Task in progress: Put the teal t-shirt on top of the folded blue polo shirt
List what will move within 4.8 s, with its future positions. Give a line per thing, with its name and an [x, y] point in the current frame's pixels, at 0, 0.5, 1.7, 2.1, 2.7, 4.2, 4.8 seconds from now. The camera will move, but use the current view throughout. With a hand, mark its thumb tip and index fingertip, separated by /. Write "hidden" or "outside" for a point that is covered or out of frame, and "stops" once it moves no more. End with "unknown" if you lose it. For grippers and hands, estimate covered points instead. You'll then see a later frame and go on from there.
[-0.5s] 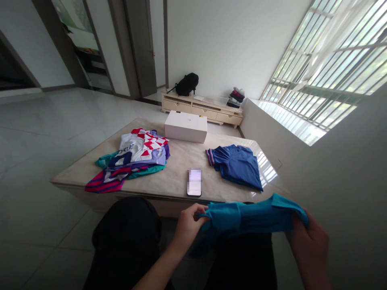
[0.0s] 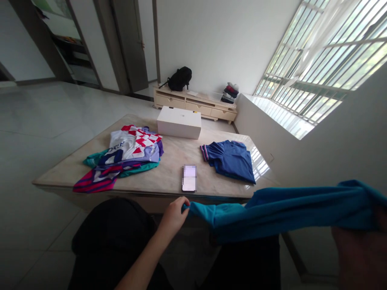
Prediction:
teal t-shirt with white print: [278, 212] [251, 216] [235, 219] [163, 232] [204, 243] [208, 224] [200, 235]
left hand: [188, 210]/[189, 209] [188, 203]/[186, 199] [192, 246]/[196, 241] [178, 266]/[163, 228] [192, 248]/[204, 237] [171, 228]/[177, 224] [158, 230]/[166, 239]

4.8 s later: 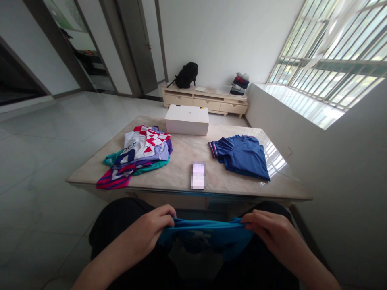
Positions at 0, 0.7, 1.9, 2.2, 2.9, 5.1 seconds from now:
teal t-shirt with white print: [207, 234] [217, 230] [211, 227] [211, 223] [215, 229] hidden
left hand: [166, 226]/[174, 235] [179, 227]/[184, 230] [173, 217]/[185, 211] [176, 214]/[182, 210] [182, 223]/[179, 224] unknown
right hand: [246, 224]/[241, 226] [251, 232]/[250, 231] [244, 224]/[246, 231] [246, 219]/[245, 222] [256, 221]/[253, 216] unknown

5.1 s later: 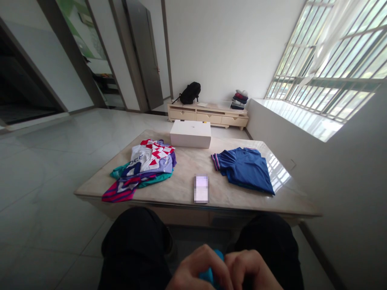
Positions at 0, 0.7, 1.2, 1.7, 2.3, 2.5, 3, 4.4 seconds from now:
teal t-shirt with white print: hidden [205, 276] [216, 266] [216, 258] [214, 261] [213, 260] [213, 259] [214, 268]

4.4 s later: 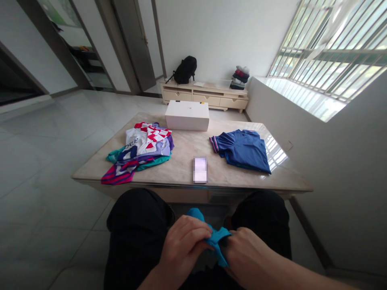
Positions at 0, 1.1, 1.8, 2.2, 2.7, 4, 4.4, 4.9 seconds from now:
teal t-shirt with white print: [213, 237] [208, 227] [207, 229] [206, 232] [207, 231] [215, 242] [214, 238] [209, 228]
left hand: [212, 242]/[213, 239] [197, 222]/[197, 222] [190, 236]/[193, 231] [192, 240]/[194, 234] [197, 235]/[199, 232] [210, 240]/[208, 242] [209, 239]/[208, 241] [200, 226]/[198, 229]
right hand: [226, 259]/[229, 263] [238, 234]/[228, 234] [234, 239]/[228, 236] [234, 245]/[218, 237] [230, 241]/[227, 241] [230, 258]/[240, 261] [231, 251]/[235, 255] [228, 236]/[228, 238]

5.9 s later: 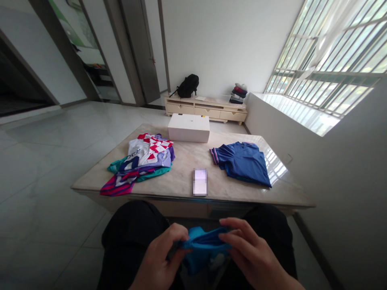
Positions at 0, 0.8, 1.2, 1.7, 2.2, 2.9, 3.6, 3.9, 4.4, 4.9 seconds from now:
teal t-shirt with white print: [204, 248] [215, 256] [219, 261] [229, 233] [289, 70] [247, 179] [233, 160] [232, 162] [232, 160] [250, 197]
left hand: [188, 246]/[188, 244] [197, 247]/[199, 241] [201, 261]/[200, 239] [217, 209]/[217, 215] outside/[280, 16] [249, 211]/[246, 217] [237, 173]/[237, 166] [229, 181]/[232, 170] [227, 177]/[231, 171] [226, 206]/[235, 203]
right hand: [234, 248]/[220, 239] [229, 245]/[223, 229] [222, 249]/[224, 244] [243, 201]/[244, 198] outside [268, 203]/[266, 203] [247, 158]/[252, 158] [248, 170]/[255, 173] [246, 169]/[246, 171] [267, 194]/[264, 197]

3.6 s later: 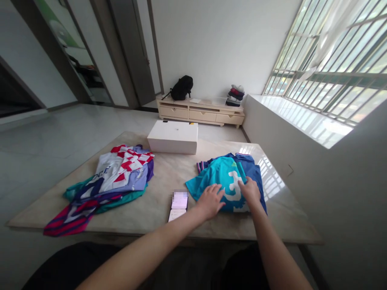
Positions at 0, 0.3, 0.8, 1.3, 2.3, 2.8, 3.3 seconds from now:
teal t-shirt with white print: [221, 183] [220, 184] [218, 185] outside [237, 172] [236, 176] [236, 176]
left hand: [225, 200]/[226, 190] [216, 209]/[221, 193] [214, 204]/[220, 194] outside/[207, 286] [181, 214]/[187, 214] [128, 184]/[128, 177] [122, 184]/[119, 180]
right hand: [240, 178]/[246, 176] [241, 193]/[250, 194] [237, 198]/[237, 197] [259, 262]/[255, 260] [253, 192]/[254, 193] [260, 198]/[263, 196] [234, 192]/[234, 187]

